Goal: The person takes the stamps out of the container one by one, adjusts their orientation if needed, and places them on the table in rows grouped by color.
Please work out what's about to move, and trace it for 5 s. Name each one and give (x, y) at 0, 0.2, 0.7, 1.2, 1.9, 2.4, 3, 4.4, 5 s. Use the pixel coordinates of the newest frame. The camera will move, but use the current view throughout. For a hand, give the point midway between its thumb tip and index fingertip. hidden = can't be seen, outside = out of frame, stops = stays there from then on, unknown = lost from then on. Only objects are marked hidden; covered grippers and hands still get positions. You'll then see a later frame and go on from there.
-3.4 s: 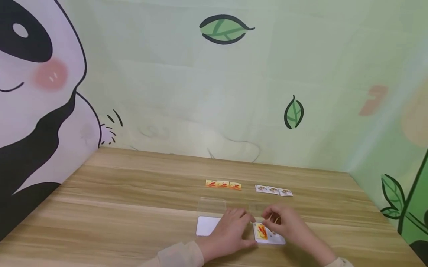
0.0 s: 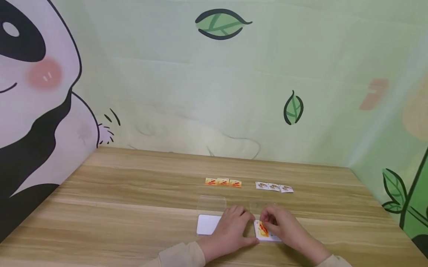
yellow and orange stamp: (263, 229) (263, 230) (263, 230) (264, 230) (266, 223) (268, 217) (270, 211) (259, 183) (254, 181)
right hand: (255, 216) (256, 216) (256, 215) (259, 215) (263, 209) (266, 206) (267, 201) (258, 177) (253, 176)

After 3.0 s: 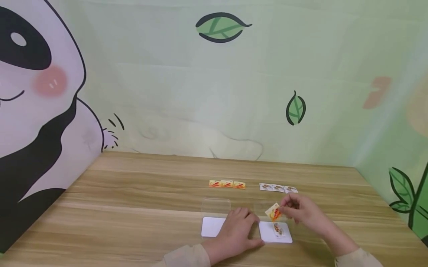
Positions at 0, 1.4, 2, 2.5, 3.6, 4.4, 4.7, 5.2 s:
yellow and orange stamp: (274, 212) (263, 184) (258, 182) (254, 183) (252, 185) stops
right hand: (272, 202) (262, 178) (257, 177) (254, 178) (251, 179) stops

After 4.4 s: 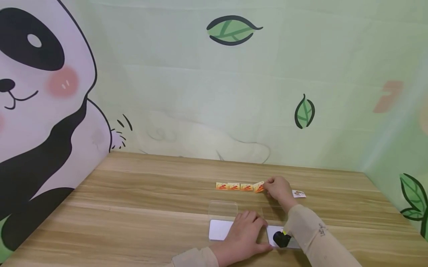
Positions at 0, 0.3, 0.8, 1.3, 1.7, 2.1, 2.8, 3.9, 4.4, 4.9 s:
right hand: (259, 183) (260, 184) (259, 184) (259, 184) (260, 182) (261, 180) (266, 181) (273, 190) (277, 200) (279, 208)

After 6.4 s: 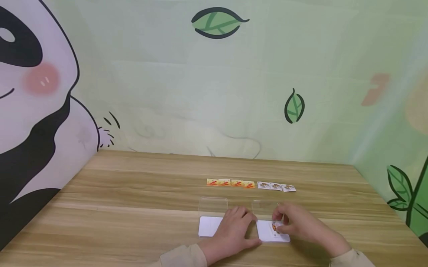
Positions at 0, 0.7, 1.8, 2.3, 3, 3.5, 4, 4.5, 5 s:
white stamp with brown picture: (276, 228) (275, 229) (275, 228) (275, 228) (276, 228) (277, 228) (278, 229) (280, 226) (282, 220)
right hand: (267, 219) (267, 220) (268, 218) (267, 217) (268, 216) (270, 215) (272, 214) (274, 212) (278, 207)

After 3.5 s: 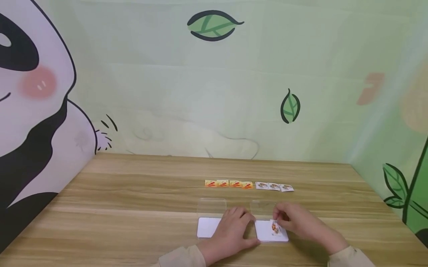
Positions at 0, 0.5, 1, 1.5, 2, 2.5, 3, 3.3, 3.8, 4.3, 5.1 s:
white stamp with brown picture: (276, 228) (276, 228) (278, 225) (280, 219) (281, 214) (284, 206) (286, 195) (289, 190) (292, 186) (296, 185) (300, 187)
right hand: (269, 215) (270, 214) (272, 212) (276, 207) (278, 203) (280, 197) (283, 188) (286, 184) (289, 180) (294, 180) (297, 182)

